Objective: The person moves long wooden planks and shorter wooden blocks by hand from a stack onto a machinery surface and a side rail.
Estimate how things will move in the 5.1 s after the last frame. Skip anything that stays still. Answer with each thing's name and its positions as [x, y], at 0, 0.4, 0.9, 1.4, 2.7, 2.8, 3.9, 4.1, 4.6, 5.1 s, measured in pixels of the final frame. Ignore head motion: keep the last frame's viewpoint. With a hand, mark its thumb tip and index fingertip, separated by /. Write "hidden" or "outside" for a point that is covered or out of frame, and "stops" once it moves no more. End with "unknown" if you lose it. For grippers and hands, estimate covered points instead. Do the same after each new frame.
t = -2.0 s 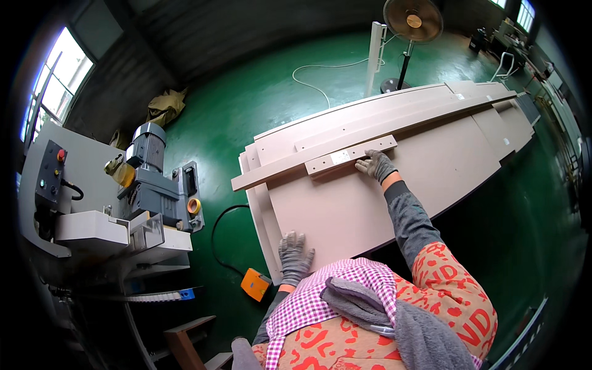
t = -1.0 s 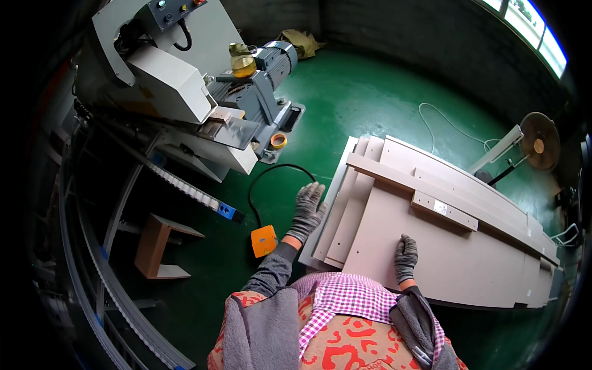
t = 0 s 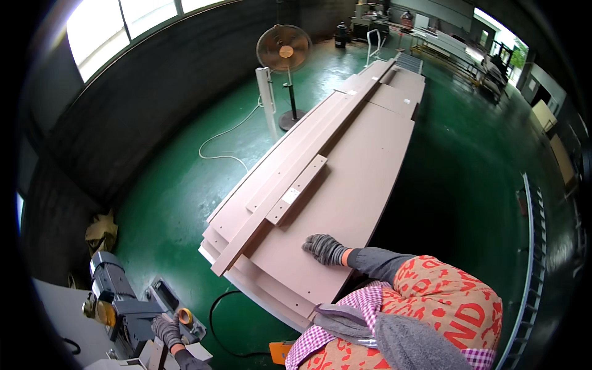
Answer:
short wooden plank with label: [159, 351] [251, 284] [313, 219] [296, 190] stops
short wooden plank with label: hidden hidden hidden hidden hidden hidden [150, 346] [168, 338] [235, 303] [301, 239]
left hand: [177, 315]/[158, 315] [269, 249]/[235, 251] [335, 218]/[307, 202] [306, 289]/[284, 287] [258, 300]/[234, 304] [249, 302]/[224, 307] [167, 331]/[145, 325] [168, 319]/[147, 312] [271, 278]/[248, 273] [319, 248]/[299, 227]
right hand: [314, 251]/[306, 246] [280, 279]/[272, 269] [305, 217]/[299, 216] [300, 180]/[304, 187] [309, 250]/[302, 248] [311, 250]/[303, 249] [307, 255]/[298, 250] [310, 257]/[300, 250] [292, 260]/[289, 257] [330, 203]/[323, 210]

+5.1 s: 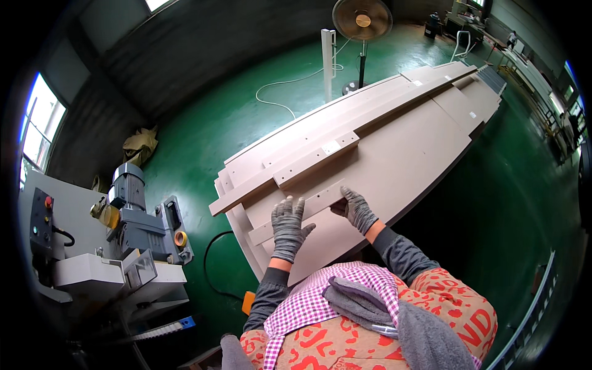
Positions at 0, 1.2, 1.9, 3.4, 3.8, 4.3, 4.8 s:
short wooden plank with label: [300, 211] [310, 147] [316, 150] [318, 155] stops
long drilled wooden plank: hidden hidden hidden [131, 254] [131, 254] [137, 255] [186, 237]
left hand: [313, 226]/[300, 198] [300, 253]/[282, 242] [301, 251]/[283, 241] [304, 256]/[287, 244] [307, 256]/[291, 244] [182, 247]/[155, 226] [241, 233]/[232, 219]
right hand: [342, 186]/[335, 191] [328, 143]/[331, 121] [327, 153]/[320, 138] [300, 184]/[285, 171] [301, 183]/[285, 170] [265, 194]/[250, 172] [269, 222]/[264, 223]

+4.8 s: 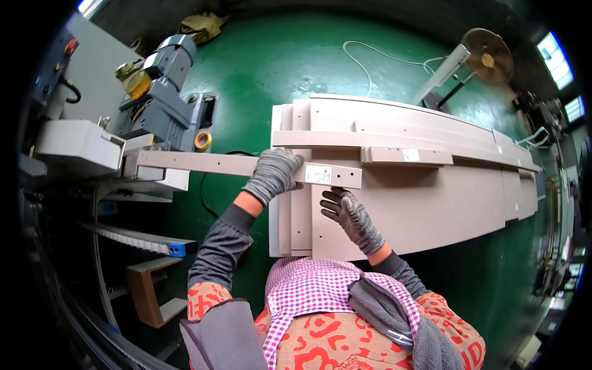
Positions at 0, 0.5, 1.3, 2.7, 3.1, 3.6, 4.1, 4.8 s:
long drilled wooden plank: [246, 166] [383, 199] [410, 176] [405, 169] stops
long drilled wooden plank: hidden hidden hidden hidden hidden [130, 158] [146, 149] [257, 166]
left hand: [296, 184]/[294, 163] [337, 213]/[336, 184] [321, 216]/[307, 200] [320, 217]/[310, 199] [306, 214]/[295, 195] [181, 170]/[159, 156] [180, 158]/[163, 132] [329, 188]/[329, 171]
right hand: [347, 197]/[330, 189] [441, 196]/[433, 195] [370, 186]/[380, 172] [362, 178]/[374, 164] [358, 203]/[370, 185] [358, 209]/[367, 191] [359, 211]/[369, 193] [365, 193]/[351, 187]

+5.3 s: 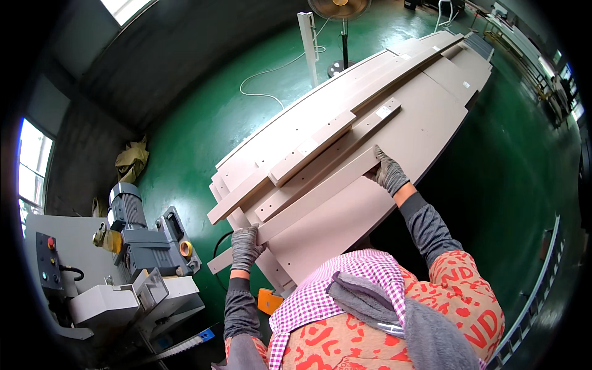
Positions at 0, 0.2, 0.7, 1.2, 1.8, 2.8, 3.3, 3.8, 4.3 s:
long drilled wooden plank: [301, 207] [313, 183] [336, 166] [332, 159] [331, 154] stops
long drilled wooden plank: hidden hidden hidden hidden hidden [143, 284] [150, 275] [164, 263] [264, 246]
left hand: [265, 244]/[255, 224] [289, 222]/[275, 201] [287, 222]/[267, 206] [277, 218]/[258, 208] [276, 218]/[260, 198] [269, 222]/[242, 208] [177, 261]/[151, 255] [199, 243]/[184, 233] [317, 228]/[300, 200]
right hand: [374, 145]/[369, 152] [386, 124]/[380, 127] [359, 154]/[365, 150] [358, 146]/[363, 141] [352, 153]/[356, 141] [358, 157]/[357, 146] [355, 174]/[355, 165] [335, 216]/[332, 212] [334, 184]/[324, 190]

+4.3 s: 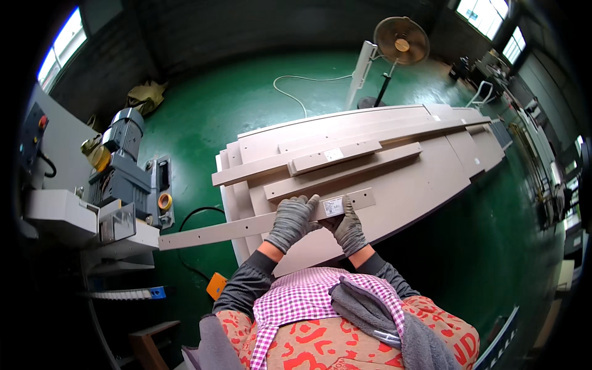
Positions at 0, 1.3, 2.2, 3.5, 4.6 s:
long drilled wooden plank: [268, 223] [348, 172] [357, 162] [370, 159] [370, 159]
long drilled wooden plank: hidden hidden hidden [112, 213] [232, 213]
left hand: [317, 229]/[313, 197] [293, 200]/[276, 175] [289, 198]/[266, 181] [153, 213]/[126, 199] [284, 212]/[281, 191]
right hand: [347, 196]/[333, 198] [372, 179]/[367, 179] [360, 179]/[367, 171] [332, 209]/[338, 196] [328, 193]/[315, 200]

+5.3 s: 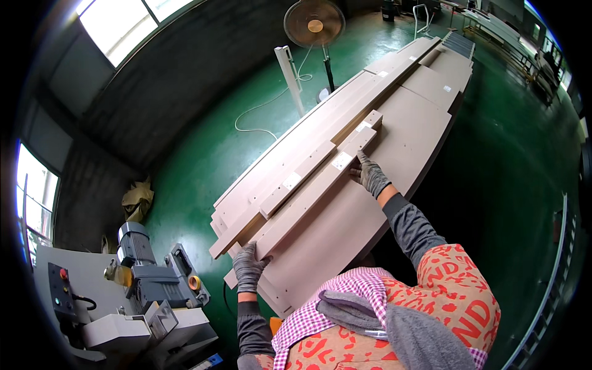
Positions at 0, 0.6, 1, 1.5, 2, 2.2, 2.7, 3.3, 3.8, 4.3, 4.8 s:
long drilled wooden plank: [305, 201] [316, 179] stops
long drilled wooden plank: hidden hidden hidden hidden hidden hidden [152, 326] [158, 315] [167, 302] [176, 288] [210, 256]
left hand: [269, 260]/[253, 245] [260, 259]/[239, 242] [263, 248]/[247, 238] [275, 235]/[252, 228] [214, 291]/[199, 292] [199, 308]/[185, 310] [186, 313]/[171, 315] [181, 304]/[156, 297] [196, 290]/[181, 281] [218, 264]/[201, 256] [224, 269]/[204, 244]
right hand: [358, 152]/[354, 160] [322, 190]/[330, 183] [317, 199]/[322, 192] [337, 190]/[337, 183] [331, 213]/[328, 204] [328, 226]/[325, 217] [325, 230]/[322, 220] [325, 230]/[323, 221] [306, 243]/[304, 236] [224, 246]/[230, 251] [258, 201]/[258, 207]

